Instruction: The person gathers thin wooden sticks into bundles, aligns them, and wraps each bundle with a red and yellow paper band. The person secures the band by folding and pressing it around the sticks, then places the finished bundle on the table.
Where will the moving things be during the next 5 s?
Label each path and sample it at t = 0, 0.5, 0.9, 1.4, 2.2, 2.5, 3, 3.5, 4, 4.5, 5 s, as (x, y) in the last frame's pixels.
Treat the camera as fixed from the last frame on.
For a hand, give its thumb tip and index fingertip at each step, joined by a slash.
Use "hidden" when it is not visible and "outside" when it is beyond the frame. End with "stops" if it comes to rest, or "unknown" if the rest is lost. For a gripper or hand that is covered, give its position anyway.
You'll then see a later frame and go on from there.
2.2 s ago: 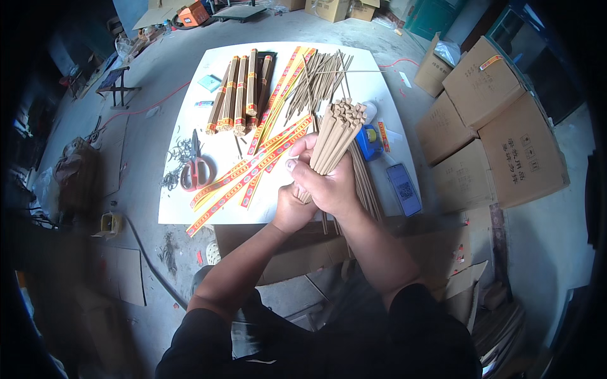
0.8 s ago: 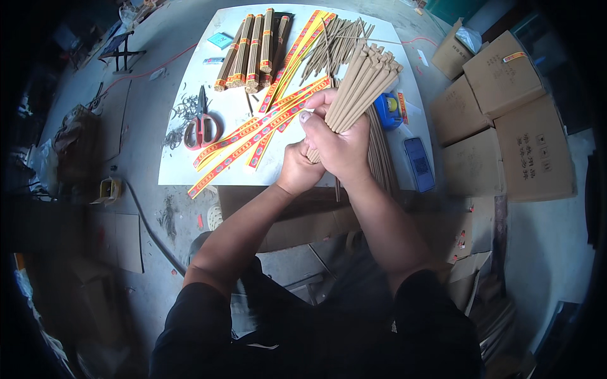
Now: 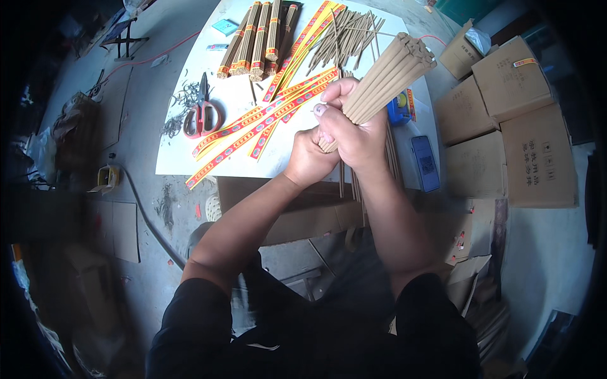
bundle of thin wooden sticks: (355, 113) (384, 118) (351, 120) (353, 118) (365, 113) (356, 123) (315, 159) (188, 140) (209, 142) (213, 142) (236, 135)
short red and yellow paper band: (264, 138) (264, 138) (264, 138) (264, 138) (264, 138) (264, 138) (264, 138) (268, 139) (290, 149) (281, 167) (305, 143)
short red and yellow paper band: hidden hidden hidden hidden hidden hidden hidden hidden (258, 168) (250, 182) (252, 162)
left hand: (348, 145)/(346, 139) (359, 145)/(357, 139) (350, 150)/(348, 145) (350, 145)/(350, 142) (345, 150)/(334, 142) (337, 161)/(329, 160) (302, 188)/(298, 199) (191, 149)/(205, 157) (207, 151)/(218, 158) (211, 149)/(223, 158) (231, 153)/(242, 160)
right hand: (322, 113)/(327, 98) (344, 100)/(348, 83) (321, 115)/(324, 108) (325, 115)/(328, 103) (352, 95)/(357, 89) (344, 102)/(352, 97) (302, 131)/(310, 125) (266, 169)/(266, 147) (284, 174)/(284, 152) (285, 169)/(286, 167) (304, 144)/(306, 138)

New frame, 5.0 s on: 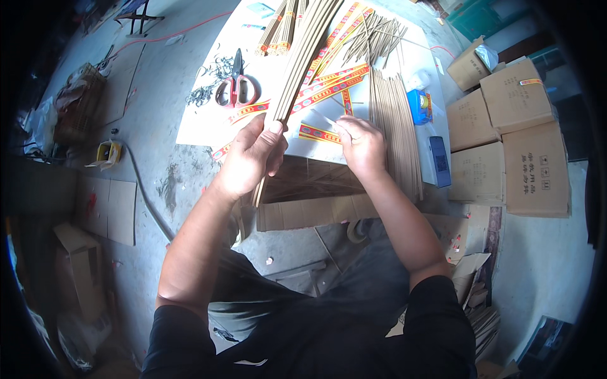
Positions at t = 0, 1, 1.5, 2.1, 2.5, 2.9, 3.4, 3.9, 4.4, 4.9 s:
bundle of thin wooden sticks: (284, 104) (345, 137) (345, 136) (348, 136) (348, 138) (342, 128) (345, 137) (349, 158) (342, 172) (343, 175)
short red and yellow paper band: (338, 127) (349, 147) (352, 147) (358, 153) (360, 157) (351, 156) (348, 157) (356, 174) (358, 180) (361, 181)
left hand: (278, 121)/(284, 132) (333, 157)/(336, 134) (332, 157)/(337, 135) (333, 156)/(340, 134) (334, 157)/(342, 135) (328, 150)/(334, 141) (331, 151)/(338, 147) (344, 173)/(347, 166) (342, 183)/(348, 173) (341, 183)/(351, 170)
right hand: (337, 127)/(339, 122) (352, 149)/(342, 142) (352, 148)/(342, 135) (354, 146)/(346, 136) (353, 149)/(345, 138) (359, 157)/(352, 149) (359, 162)/(352, 160) (355, 167)/(354, 160) (356, 177)/(351, 170) (356, 176)/(351, 169)

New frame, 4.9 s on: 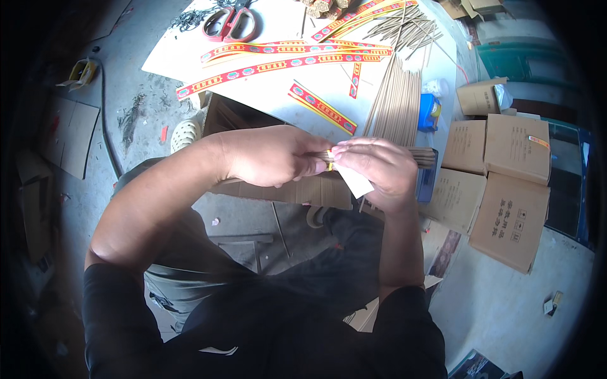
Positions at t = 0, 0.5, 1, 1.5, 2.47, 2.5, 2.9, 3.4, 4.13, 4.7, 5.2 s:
bundle of thin wooden sticks: (328, 159) (329, 158) (328, 158) (323, 159) (321, 162) (321, 162) (321, 165) (317, 170) (319, 163) (311, 162) (317, 166)
short red and yellow paper band: (347, 173) (349, 171) (339, 156) (334, 151) (332, 151) (332, 151) (332, 154) (328, 157) (324, 151) (314, 154) (317, 163)
left hand: (323, 168)/(338, 155) (324, 166)/(336, 155) (320, 169)/(328, 150) (312, 170)/(320, 150) (310, 173)/(304, 156) (309, 172)/(302, 157) (308, 174)/(304, 156) (305, 177)/(302, 160) (301, 167)/(316, 148) (286, 164)/(317, 142) (293, 163)/(337, 156)
right hand: (343, 165)/(341, 156) (347, 164)/(343, 153) (337, 156)/(345, 139) (333, 155)/(342, 124) (327, 158)/(339, 133) (328, 157)/(340, 132) (329, 160)/(337, 138) (331, 157)/(336, 136) (328, 147)/(335, 127) (318, 149)/(322, 126) (322, 149)/(325, 124)

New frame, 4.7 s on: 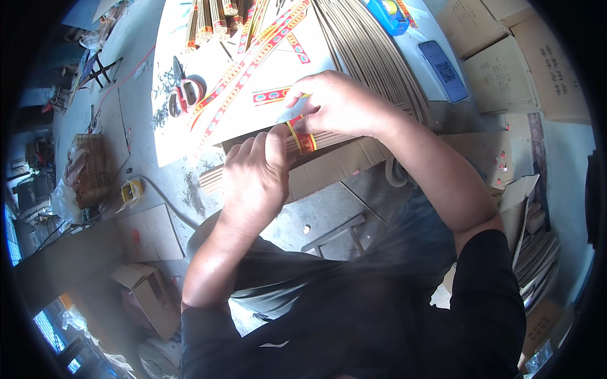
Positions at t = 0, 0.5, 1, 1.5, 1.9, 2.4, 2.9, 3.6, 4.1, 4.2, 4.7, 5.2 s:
bundle of thin wooden sticks: (302, 144) (310, 143) (319, 142) (293, 85) (313, 96) (314, 113) (320, 121) (320, 129) stops
short red and yellow paper band: (302, 135) (308, 141) (315, 143) (290, 112) (304, 120) (309, 126) (315, 128) (312, 137) stops
left hand: (285, 159)/(285, 128) (286, 155)/(309, 126) (291, 154)/(313, 132) (271, 133)/(293, 112) (282, 137)/(315, 128) (290, 137)/(326, 132) (309, 138)/(328, 128) (322, 155)/(322, 136) (322, 150)/(321, 142) stops
right hand: (298, 130)/(292, 110) (307, 126)/(298, 104) (312, 128)/(303, 100) (385, 7)/outside (343, 123)/(337, 123) (332, 132)/(338, 126) (330, 133)/(339, 126) (325, 141)/(321, 124) (323, 139)/(325, 131) (323, 140)/(326, 131) (326, 138)/(327, 127) (324, 138)/(324, 127)

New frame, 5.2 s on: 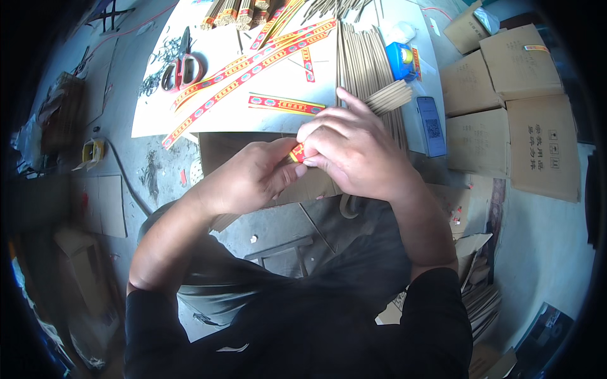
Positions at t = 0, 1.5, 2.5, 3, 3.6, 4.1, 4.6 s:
bundle of thin wooden sticks: (308, 148) (316, 77) (317, 82) (317, 82) (318, 84) (322, 82) (320, 88)
short red and yellow paper band: (299, 153) (305, 89) (307, 93) (306, 93) (307, 95) (313, 90) (313, 92)
left hand: (304, 171)/(303, 161) (305, 89)/(312, 99) (308, 95)/(311, 106) (309, 94)/(312, 107) (310, 96)/(310, 110) (314, 94)/(315, 111) (316, 104)/(325, 109)
right hand: (310, 160)/(315, 150) (406, 68)/(405, 72) (410, 70)/(408, 71) (408, 73)/(407, 75) (405, 79)/(406, 83) (402, 75)/(398, 75) (323, 95)/(318, 98)

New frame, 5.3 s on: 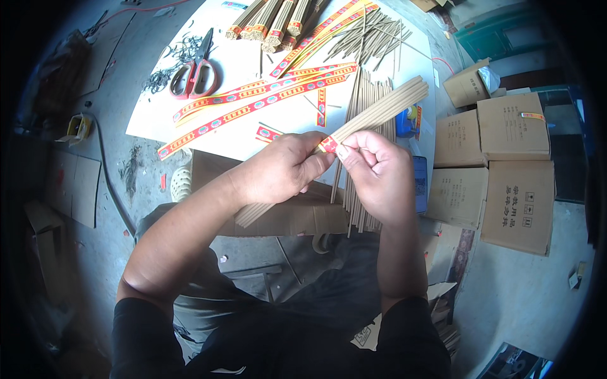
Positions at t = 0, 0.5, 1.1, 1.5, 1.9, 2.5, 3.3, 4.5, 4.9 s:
bundle of thin wooden sticks: (335, 139) (335, 142) (334, 141) (331, 140) (329, 140) (327, 139) (324, 134) (341, 150) (362, 172)
short red and yellow paper band: (328, 145) (329, 147) (327, 146) (325, 144) (324, 144) (321, 143) (317, 140) (328, 161) (339, 191)
left hand: (329, 156)/(323, 167) (329, 158)/(326, 165) (328, 160)/(322, 165) (325, 160)/(319, 160) (325, 159)/(317, 159) (326, 151)/(327, 162) (320, 149)/(323, 152) (325, 156)/(334, 169) (339, 220)/(333, 213)
right hand: (342, 148)/(341, 149) (340, 159)/(337, 156) (340, 148)/(341, 150) (336, 147)/(340, 147) (336, 145)/(348, 147) (334, 143)/(352, 136) (319, 132)/(341, 134) (412, 111)/(382, 92) (406, 123)/(396, 104)

